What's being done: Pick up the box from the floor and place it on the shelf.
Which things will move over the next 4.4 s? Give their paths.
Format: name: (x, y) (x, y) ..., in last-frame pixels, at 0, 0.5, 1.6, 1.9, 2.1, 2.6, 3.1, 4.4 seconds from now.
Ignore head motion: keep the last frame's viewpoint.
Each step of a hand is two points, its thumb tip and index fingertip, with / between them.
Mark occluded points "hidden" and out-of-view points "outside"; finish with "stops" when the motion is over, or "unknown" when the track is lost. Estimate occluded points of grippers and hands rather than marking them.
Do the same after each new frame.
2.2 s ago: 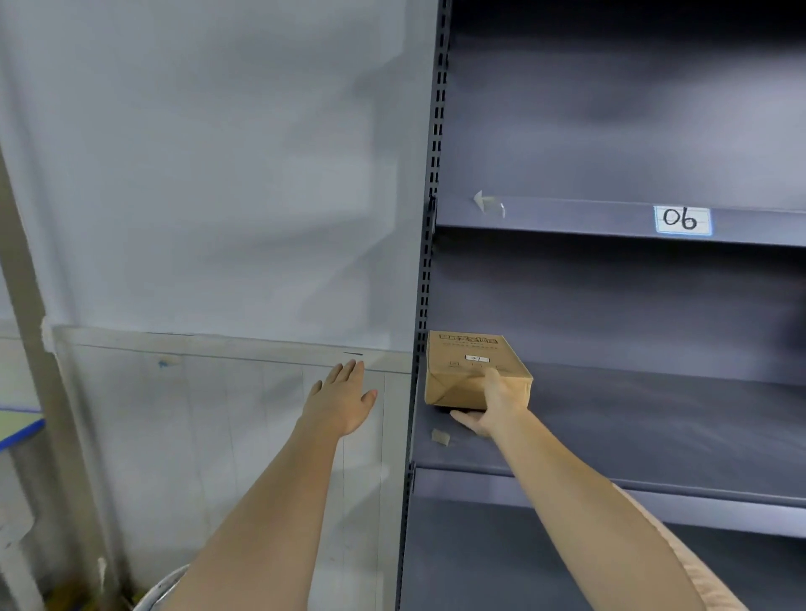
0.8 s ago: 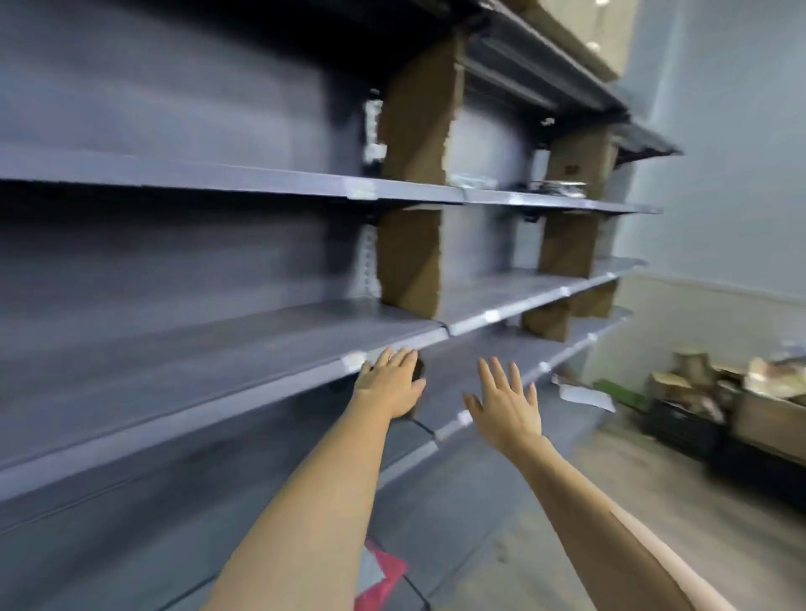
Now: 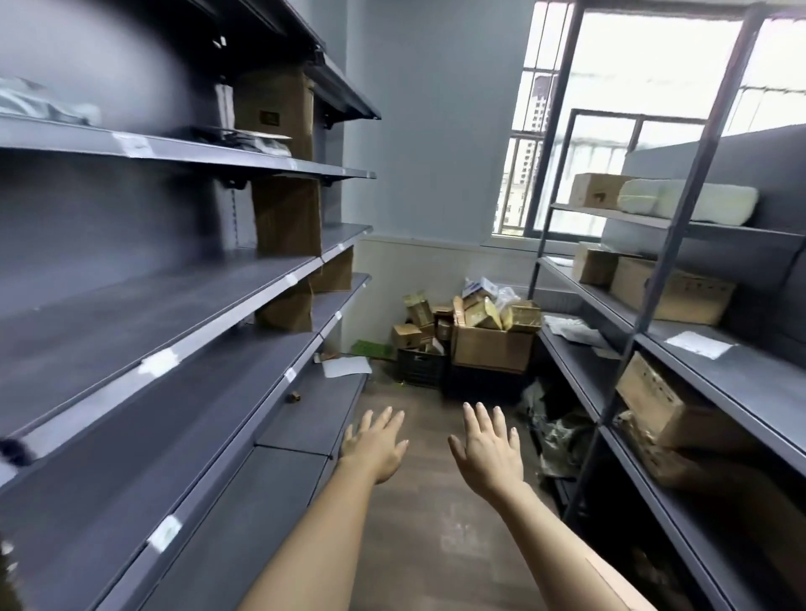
long taped cardboard box with red-bordered stickers: (523, 317) (523, 317) (523, 317) (523, 317) (523, 317) (523, 317) (523, 317) (524, 299)
left hand: (406, 434)/(400, 404) (450, 391)/(447, 373) (482, 304)/(479, 297) (488, 300)/(487, 294) (492, 296)/(490, 290) (509, 285)/(505, 282) (508, 290)/(505, 289) (519, 294)/(508, 288)
right hand: (451, 430)/(467, 397) (492, 393)/(507, 374) (515, 311)/(524, 304) (517, 306)/(526, 300) (521, 300)/(529, 296) (532, 289)/(539, 286) (532, 292)/(539, 291) (529, 297)/(533, 295)

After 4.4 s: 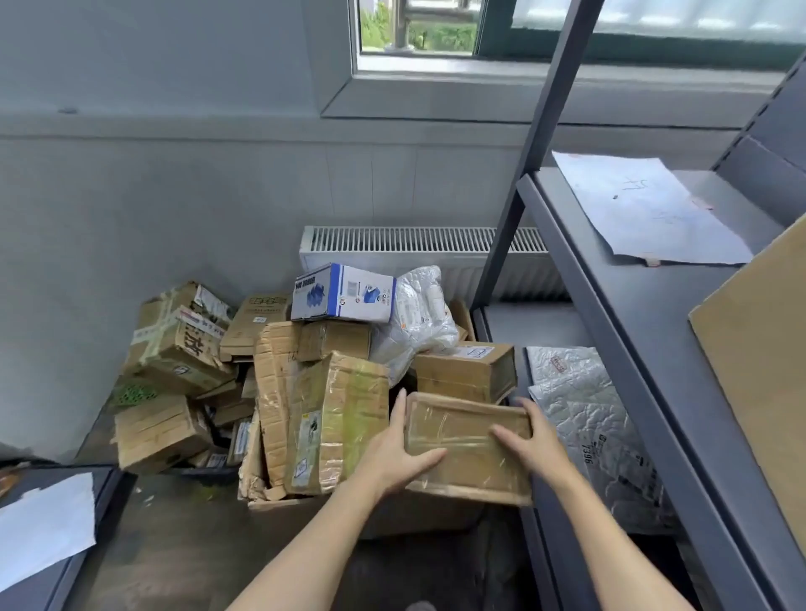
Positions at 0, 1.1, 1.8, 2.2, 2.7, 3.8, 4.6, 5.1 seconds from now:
long taped cardboard box with red-bordered stickers: (467, 447) (372, 371) (364, 318) (240, 322) outside hidden hidden hidden
left hand: (445, 451)/(404, 384) (255, 270)/(300, 303) (256, 258)/(264, 265) (153, 292)/(208, 285) outside unknown
right hand: (487, 434)/(503, 402) (433, 318)/(429, 267) (416, 318)/(397, 295) (273, 289)/(246, 290) outside unknown

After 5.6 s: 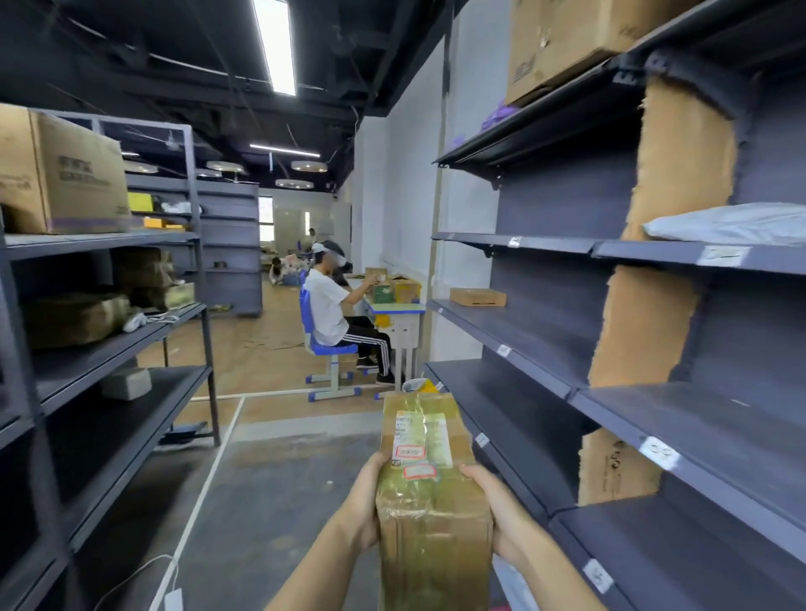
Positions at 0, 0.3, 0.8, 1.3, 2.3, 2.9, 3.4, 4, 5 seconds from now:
long taped cardboard box with red-bordered stickers: (431, 494) (377, 415) (381, 354) (409, 308) (457, 283) (471, 286) (476, 288) (475, 288) hidden
left hand: (391, 453)/(424, 466) (354, 379)/(375, 388) (364, 331)/(379, 335) (398, 288)/(409, 292) (457, 263)/(460, 267) (475, 269)/(477, 272) (482, 271)/(482, 274) (476, 261)/(485, 260) (415, 425)/(450, 427)
right hand: (453, 467)/(440, 472) (399, 393)/(391, 390) (394, 335)/(387, 338) (422, 292)/(414, 293) (465, 267)/(463, 268) (481, 271)/(476, 271) (488, 272)/(483, 275) (493, 282)/(506, 289) (406, 448)/(414, 464)

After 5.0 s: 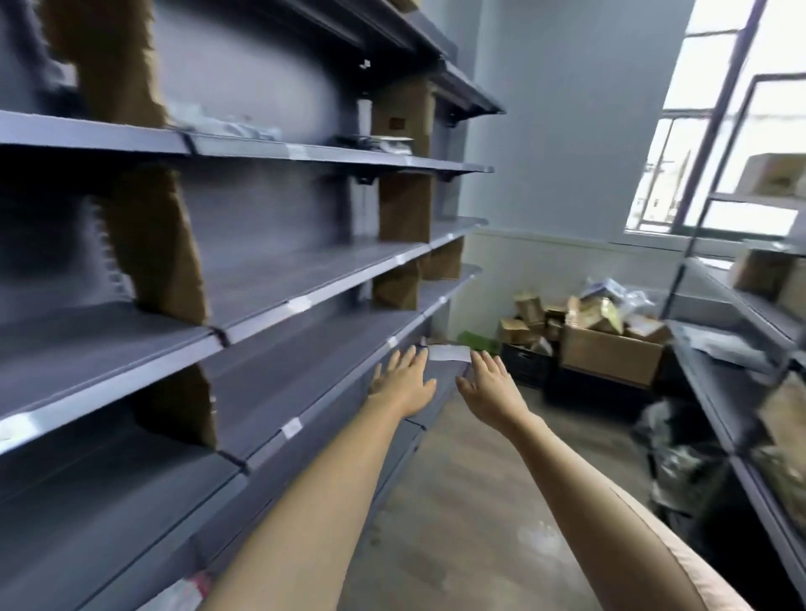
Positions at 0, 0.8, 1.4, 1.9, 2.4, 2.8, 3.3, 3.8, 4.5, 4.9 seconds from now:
left hand: (432, 376)/(421, 343) (530, 333)/(527, 320) (590, 307)/(584, 300) (583, 294)/(576, 290) (594, 285)/(589, 281) (598, 284)/(592, 281) (588, 294)/(581, 294) (576, 315)/(572, 317) (584, 321)/(576, 326) (590, 313)/(588, 320)
right hand: (455, 376)/(471, 349) (565, 337)/(582, 329) (624, 314)/(638, 310) (621, 298)/(633, 297) (622, 292)/(634, 290) (630, 289)/(635, 290) (617, 295)/(622, 296) (596, 309)/(612, 308) (608, 321)/(615, 319) (613, 313)/(614, 309)

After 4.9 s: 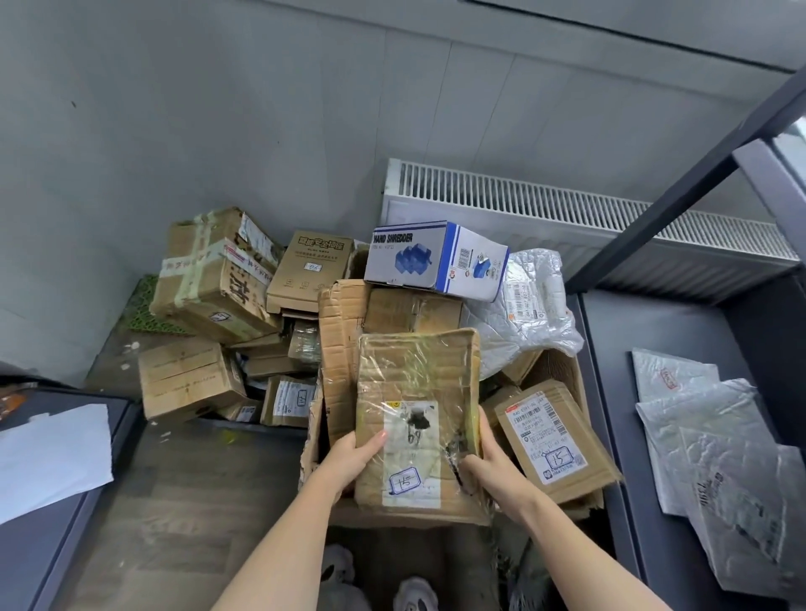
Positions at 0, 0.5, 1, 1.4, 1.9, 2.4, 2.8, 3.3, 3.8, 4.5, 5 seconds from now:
taped cardboard box with white label marked 15: (418, 425) (333, 410) (36, 535) hidden hidden hidden hidden hidden hidden hidden hidden
left hand: (388, 431)/(384, 434) (281, 404)/(278, 412) outside unknown
right hand: (462, 465)/(470, 398) (376, 432)/(378, 367) (78, 483)/(165, 360) outside unknown

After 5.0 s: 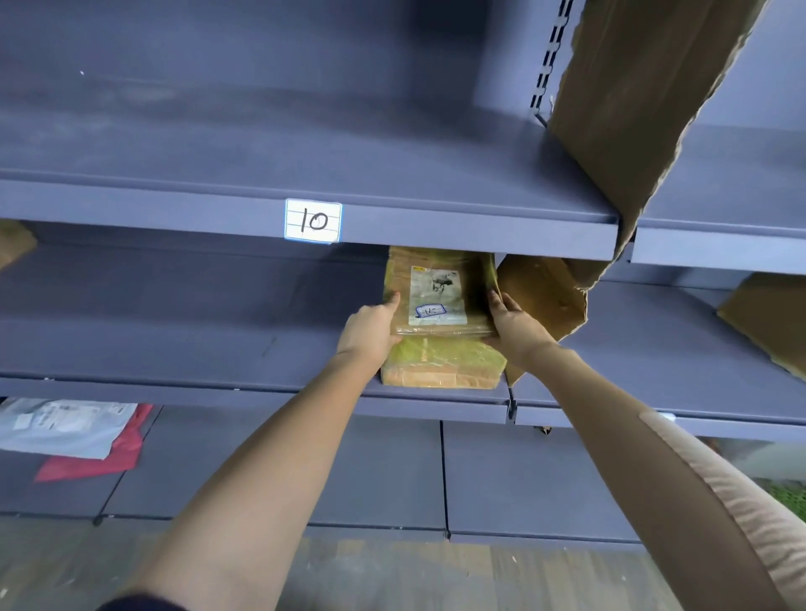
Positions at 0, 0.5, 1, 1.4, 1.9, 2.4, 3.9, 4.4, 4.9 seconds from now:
taped cardboard box with white label marked 15: (442, 315) (441, 312) (441, 310) (442, 308) (491, 320) hidden hidden hidden hidden
left hand: (397, 331)/(394, 284) (393, 318)/(395, 275) (392, 311)/(394, 269) (395, 320)/(392, 261) (610, 409)/(607, 341) unknown
right hand: (493, 334)/(496, 283) (491, 322)/(494, 275) (496, 318)/(493, 270) (487, 323)/(509, 270) (711, 447)/(741, 389) unknown

